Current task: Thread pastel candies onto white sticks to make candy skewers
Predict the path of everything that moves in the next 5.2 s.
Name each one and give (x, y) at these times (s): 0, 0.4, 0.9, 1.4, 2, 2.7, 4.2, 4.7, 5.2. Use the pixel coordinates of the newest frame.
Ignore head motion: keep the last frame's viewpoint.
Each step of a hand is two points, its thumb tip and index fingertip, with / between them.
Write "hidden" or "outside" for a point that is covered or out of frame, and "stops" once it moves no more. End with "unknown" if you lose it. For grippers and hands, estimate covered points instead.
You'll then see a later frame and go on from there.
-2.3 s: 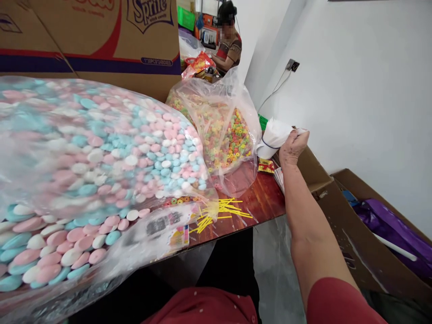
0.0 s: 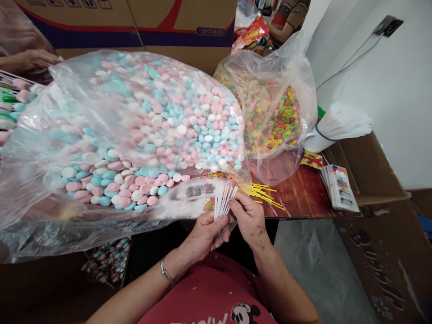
bunch of white sticks: (221, 205) (222, 206) (222, 207) (225, 210) (227, 212) (227, 213) (230, 215) (230, 217) (226, 214)
left hand: (229, 216)/(231, 224) (229, 216)/(231, 224) (229, 217)/(233, 222) (232, 220)/(237, 228) (234, 223)/(239, 229) (233, 223)/(238, 229) (234, 226)/(238, 233) (235, 228)/(237, 235) (231, 204)/(243, 221)
right hand: (229, 201)/(224, 202) (229, 202)/(226, 202) (238, 195)/(234, 200) (245, 192)/(246, 192) (229, 201)/(226, 196) (232, 200)/(231, 199) (238, 198)/(238, 200) (247, 194)/(247, 195) (233, 259)/(218, 255)

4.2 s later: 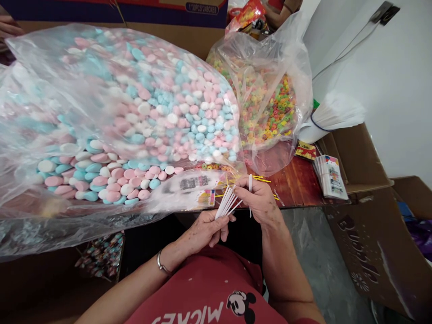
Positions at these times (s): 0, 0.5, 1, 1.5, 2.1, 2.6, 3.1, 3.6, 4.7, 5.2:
bunch of white sticks: (225, 206) (226, 208) (221, 205) (215, 195) (222, 212) (221, 216) (218, 216) (217, 216) (207, 206) (190, 187)
left hand: (229, 216)/(234, 223) (231, 218)/(232, 225) (227, 195)/(239, 211) (230, 197)/(229, 209) (233, 218)/(231, 232) (229, 225)/(229, 241) (227, 224)/(228, 239) (226, 225)/(227, 237) (216, 197)/(227, 208) (204, 176)/(206, 197)
right hand: (234, 188)/(233, 190) (243, 184)/(242, 185) (229, 248)/(214, 245) (194, 252)/(197, 237) (257, 182)/(250, 173) (235, 188)/(231, 191) (231, 187)/(229, 188) (230, 189)/(228, 188) (265, 216)/(266, 224) (205, 247)/(203, 218)

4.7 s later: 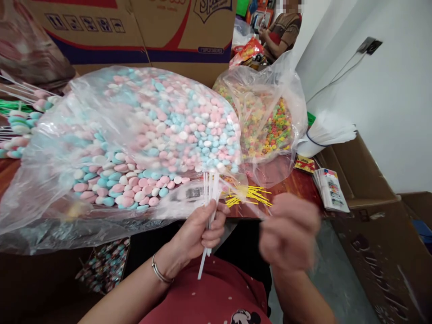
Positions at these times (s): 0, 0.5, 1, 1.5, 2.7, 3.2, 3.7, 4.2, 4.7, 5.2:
bunch of white sticks: (210, 212) (196, 193) (87, 197) (99, 197) (123, 187) (137, 195) (133, 196) (136, 198) stops
left hand: (218, 203)/(227, 215) (208, 185)/(208, 203) (121, 194)/(129, 196) (132, 194)/(137, 196) (141, 188)/(152, 197) (148, 196)/(160, 200) (151, 198)/(152, 202) (148, 198)/(155, 199) stops
right hand: (260, 219)/(260, 226) (207, 247)/(206, 219) (187, 190)/(180, 178) (187, 208)/(185, 210) (173, 194)/(168, 188) (183, 182)/(180, 182) (176, 179)/(170, 178) (176, 179)/(172, 179) (185, 184)/(182, 185) (184, 182)/(184, 183)

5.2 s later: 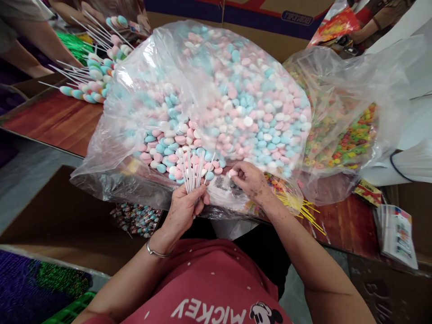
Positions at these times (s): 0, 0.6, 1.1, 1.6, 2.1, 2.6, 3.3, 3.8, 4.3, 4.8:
bunch of white sticks: (193, 177) (193, 179) (197, 183) (209, 187) (212, 187) (212, 188) (213, 191) stops
white candy: (232, 174) (230, 176) (233, 175) (236, 172) (235, 173) (232, 176) (237, 176) (236, 180) (239, 179) (240, 182)
pink candy: hidden hidden hidden (240, 168) (239, 170) (235, 172) (240, 172) (240, 176) stops
left hand: (207, 185)/(208, 185) (207, 186)/(207, 187) (210, 191)/(211, 191) (211, 199)/(211, 206) (213, 199)/(209, 212) (216, 201)/(214, 213) (216, 202)/(216, 211) (218, 204)/(218, 215) (219, 205)/(220, 213) (218, 206)/(218, 216)
right hand: (234, 174)/(232, 175) (232, 177)/(229, 177) (231, 178)/(225, 173) (238, 170)/(239, 167) (237, 171)/(235, 168) (238, 180)/(230, 173) (244, 176)/(236, 167) (240, 182)/(235, 171) (245, 179)/(239, 169) (246, 178)/(240, 171)

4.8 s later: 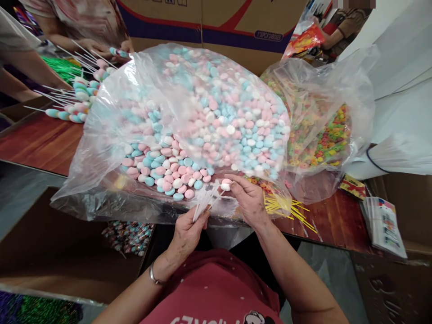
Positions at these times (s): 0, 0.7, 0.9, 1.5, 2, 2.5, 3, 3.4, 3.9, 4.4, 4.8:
bunch of white sticks: (203, 201) (205, 202) (203, 205) (196, 197) (199, 196) (194, 197) (197, 197) (198, 197) (203, 202) (210, 203) (210, 202)
white candy: (225, 187) (221, 188) (218, 191) (208, 200) (211, 199) (207, 199) (208, 198) (209, 199) (214, 204) stops
pink candy: (227, 182) (224, 184) (220, 187) (210, 195) (213, 196) (209, 194) (210, 195) (211, 196) (216, 201) stops
left hand: (207, 213)/(208, 223) (209, 215)/(208, 227) (208, 216)/(207, 229) (205, 208)/(204, 218) (208, 207)/(208, 211) (206, 206)/(205, 209) (206, 206)/(206, 209) (207, 207)/(207, 209) (208, 212)/(208, 221) (211, 212)/(213, 222) (210, 213)/(209, 224)
right hand: (230, 182)/(225, 176) (227, 191)/(220, 178) (226, 196)/(216, 183) (224, 196)/(215, 182) (243, 185)/(235, 178) (237, 178)/(232, 179) (240, 179)/(237, 182) (237, 186)/(235, 191) (242, 185)/(238, 187) (236, 187)/(238, 184) (234, 189)/(233, 186)

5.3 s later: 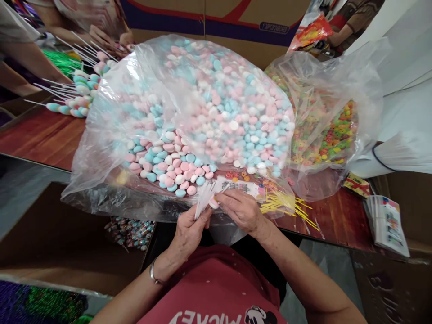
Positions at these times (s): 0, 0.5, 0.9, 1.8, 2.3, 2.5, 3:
bunch of white sticks: (203, 201) (175, 197) (173, 198) (177, 197) (189, 194) (193, 194) (194, 195)
white candy: (213, 205) (191, 197) (189, 197) (192, 197) (197, 199) (199, 198) (201, 199)
pink candy: (215, 202) (192, 192) (191, 193) (193, 193) (198, 195) (201, 194) (203, 194)
yellow-green candy ring: (217, 199) (195, 189) (194, 188) (196, 189) (202, 191) (204, 190) (206, 190)
blue candy: hidden hidden (208, 172) (214, 170) (217, 169) (217, 171) (213, 176)
left hand: (209, 210)/(206, 225) (188, 206)/(190, 205) (187, 205)/(189, 205) (188, 206)/(190, 209) (191, 206)/(193, 211) (194, 206)/(195, 214) (197, 207)/(201, 206)
right hand: (223, 203)/(212, 196) (216, 171)/(213, 170) (211, 173)/(209, 172) (208, 179)/(209, 181) (213, 174)/(213, 171) (214, 175)/(216, 171) (213, 181)/(209, 176)

